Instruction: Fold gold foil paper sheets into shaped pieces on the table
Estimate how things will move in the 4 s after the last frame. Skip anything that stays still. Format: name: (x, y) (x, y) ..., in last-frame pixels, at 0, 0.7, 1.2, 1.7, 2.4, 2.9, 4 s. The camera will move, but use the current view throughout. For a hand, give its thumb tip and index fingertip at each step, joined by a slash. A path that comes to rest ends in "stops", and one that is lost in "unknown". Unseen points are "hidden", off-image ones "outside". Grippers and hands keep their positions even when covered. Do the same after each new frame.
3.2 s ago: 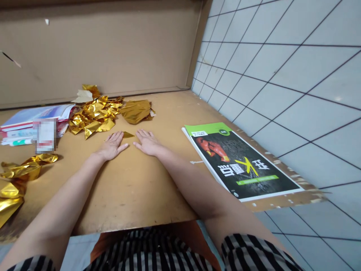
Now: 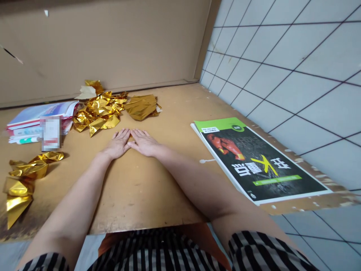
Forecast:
left hand: (132, 143)/(130, 131) (132, 142)/(129, 132) (130, 142)/(128, 132) (125, 138)/(128, 136) (122, 128)/(120, 126) (137, 141)/(136, 132) (130, 139)/(129, 132)
right hand: (125, 142)/(128, 131) (132, 142)/(133, 131) (126, 141)/(128, 132) (139, 136)/(138, 137) (138, 131)/(139, 135) (135, 133)/(135, 127) (139, 135)/(141, 136)

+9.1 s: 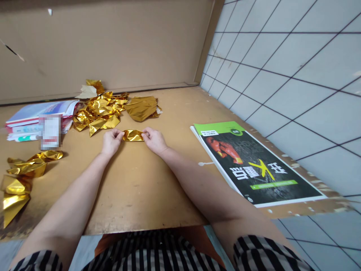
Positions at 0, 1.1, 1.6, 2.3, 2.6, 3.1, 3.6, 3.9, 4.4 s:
folded gold foil piece: (133, 135) (133, 136) (134, 135) (134, 134) (134, 134) (134, 134) (130, 128) (101, 122) (97, 127)
left hand: (123, 133)/(122, 136) (125, 133)/(126, 134) (125, 133)/(126, 135) (126, 131)/(125, 134) (127, 132)/(125, 134) (127, 132)/(125, 134) (120, 128)/(119, 130) (92, 120)/(89, 119) (123, 125)/(125, 120)
right hand: (141, 134)/(139, 135) (140, 132)/(140, 136) (139, 132)/(141, 135) (142, 130)/(142, 133) (141, 130)/(141, 133) (141, 131)/(141, 133) (144, 125)/(143, 132) stops

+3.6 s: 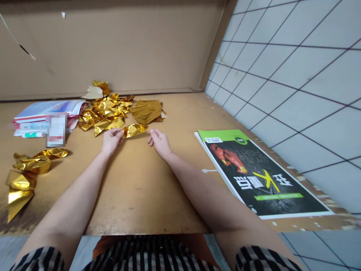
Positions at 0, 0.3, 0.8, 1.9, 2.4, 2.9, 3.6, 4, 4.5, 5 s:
folded gold foil piece: (135, 130) (106, 123) (102, 128) stops
gold foil sheet with pale backing: (147, 111) (147, 111) (147, 111) (149, 111) (140, 139) (144, 140) (140, 139) (139, 140) (131, 141) (144, 153)
left hand: (125, 130)/(123, 131) (97, 120)/(95, 120) (127, 127)/(130, 122) (137, 117)/(138, 121) (129, 124)/(125, 127) (134, 137)/(130, 135) (130, 137)/(126, 134) (121, 124)/(121, 128) (121, 132)/(118, 127) (137, 140)/(133, 130)
right hand: (148, 129)/(147, 135) (148, 129)/(146, 135) (148, 131)/(146, 137) (148, 131)/(146, 136) (159, 119)/(153, 126) (149, 131)/(152, 131) (148, 136)/(149, 131) (150, 136)/(149, 132) (140, 141)/(138, 138) (137, 144)/(143, 145)

